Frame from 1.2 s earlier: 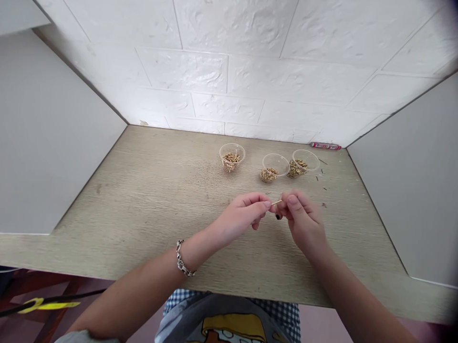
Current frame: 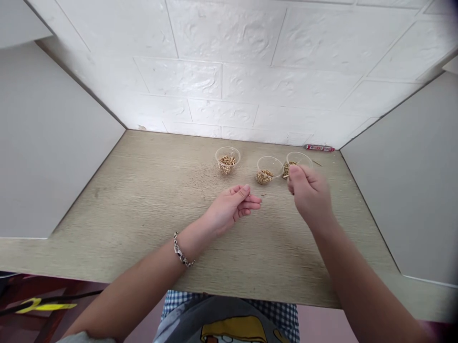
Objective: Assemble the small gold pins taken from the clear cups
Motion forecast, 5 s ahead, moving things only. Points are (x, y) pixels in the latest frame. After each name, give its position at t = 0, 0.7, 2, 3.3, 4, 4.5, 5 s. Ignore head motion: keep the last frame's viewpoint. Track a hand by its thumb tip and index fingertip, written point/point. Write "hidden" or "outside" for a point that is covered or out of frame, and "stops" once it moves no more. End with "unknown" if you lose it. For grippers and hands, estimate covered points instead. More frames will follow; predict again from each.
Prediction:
small gold pin: hidden (272, 185) (265, 189) (263, 192) (253, 191) (247, 191) (242, 190)
left hand: (249, 187)/(249, 195) (242, 205)/(252, 184) (251, 198)/(251, 184) (257, 201)/(256, 185) (253, 191)/(255, 185) (243, 180)/(240, 175) (245, 184)/(242, 181)
right hand: (290, 167)/(299, 188) (277, 176)/(279, 196) (271, 183)/(267, 200) (272, 186)/(265, 200) (273, 183)/(267, 198) (357, 159)/(350, 171) (321, 157)/(321, 158)

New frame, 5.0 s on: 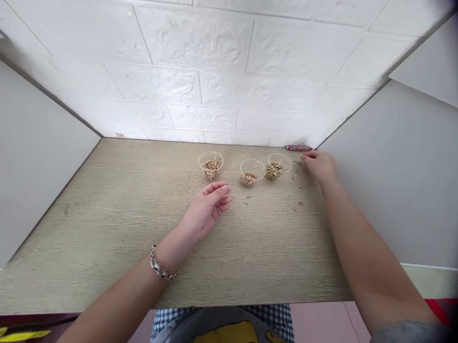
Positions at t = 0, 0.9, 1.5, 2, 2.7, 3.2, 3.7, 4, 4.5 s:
small gold pin: (226, 195) (230, 193) hidden hidden (228, 210) (233, 211) stops
long gold pin: (297, 162) (265, 202) (229, 207) stops
left hand: (229, 189)/(226, 186) (229, 194)/(231, 186) (226, 187)/(223, 185) (227, 208)/(226, 208) (229, 215)/(228, 211) (227, 212)/(226, 214) (230, 221)/(226, 218) (229, 215)/(227, 216) (232, 215)/(226, 212)
right hand: (300, 158)/(300, 158) (270, 201)/(270, 204) (238, 209)/(233, 208) (242, 214)/(238, 212) (240, 211)/(238, 214) stops

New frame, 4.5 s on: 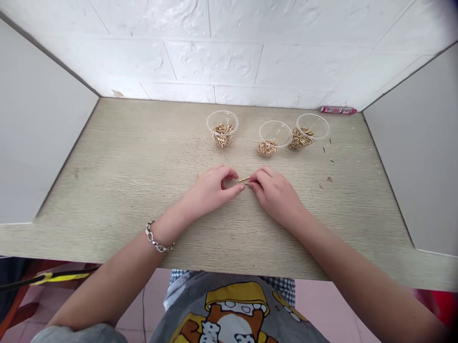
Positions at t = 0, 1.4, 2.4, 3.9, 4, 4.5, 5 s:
small gold pin: (245, 185) (205, 148) hidden (257, 162) stops
short gold pin piece: hidden (235, 187) (241, 189) (260, 161) (261, 159) (262, 157) hidden
left hand: (244, 187)/(237, 184) (203, 143)/(202, 147) (215, 135)/(219, 138) (258, 166)/(257, 167) (258, 164)/(255, 164) (261, 164)/(259, 166) (260, 163)/(259, 168)

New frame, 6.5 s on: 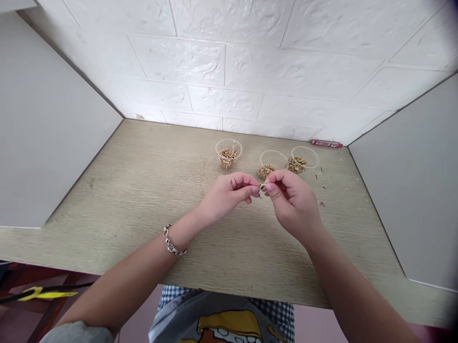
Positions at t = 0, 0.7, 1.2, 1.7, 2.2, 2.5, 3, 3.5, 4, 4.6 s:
left hand: (262, 190)/(260, 192) (259, 188)/(259, 195) (261, 187)/(257, 195) (259, 185)/(257, 189) (253, 184)/(252, 193) (255, 183)/(254, 190) (253, 186)/(252, 188) (259, 182)/(256, 189) (260, 185)/(257, 191) (256, 184)/(255, 191)

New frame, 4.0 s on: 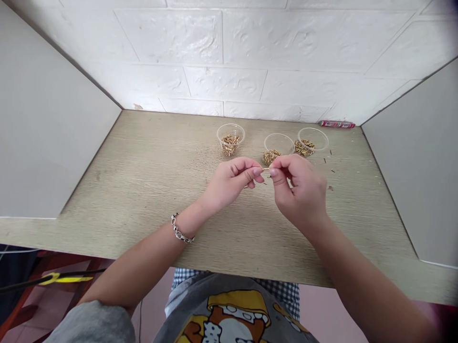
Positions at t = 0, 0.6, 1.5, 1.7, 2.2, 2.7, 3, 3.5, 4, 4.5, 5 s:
small gold pin: (266, 170) (264, 169) (265, 170) (265, 170) (265, 170) (264, 171) (263, 176) (259, 181) (261, 177) (262, 174) (263, 168)
left hand: (264, 169)/(261, 176) (260, 169)/(258, 176) (261, 170)/(260, 177) (258, 171)/(259, 177) (259, 170)/(260, 177) (262, 173)/(260, 181) (262, 178)/(259, 188) (261, 182)/(253, 192) (261, 180)/(256, 190) (262, 177)/(258, 184) (254, 163)/(253, 170)
right hand: (275, 169)/(272, 174) (275, 170)/(271, 175) (273, 170)/(270, 175) (272, 171)/(269, 176) (273, 169)/(270, 175) (272, 171)/(269, 177) (271, 175)/(269, 183) (269, 178)/(266, 187) (269, 175)/(267, 183) (270, 173)/(267, 179) (270, 169)/(267, 171)

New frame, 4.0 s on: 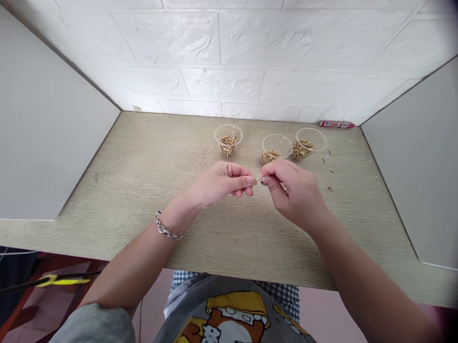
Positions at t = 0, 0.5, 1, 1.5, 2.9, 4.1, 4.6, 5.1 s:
small gold pin: (258, 178) (259, 175) (260, 169) (252, 175) (248, 191) (253, 180) (252, 180) (254, 185)
left hand: (258, 182)/(253, 191) (259, 178)/(255, 185) (251, 164)/(250, 171) (251, 167)/(248, 172) (241, 157)/(242, 166) (252, 179)/(248, 184) (257, 183)/(256, 177) (253, 179)/(253, 178)
right hand: (265, 176)/(264, 184) (267, 174)/(264, 180) (267, 170)/(264, 173) (259, 179)/(255, 181) (249, 191)/(250, 194) (260, 183)/(255, 178) (256, 187)/(251, 180) (261, 185)/(257, 187)

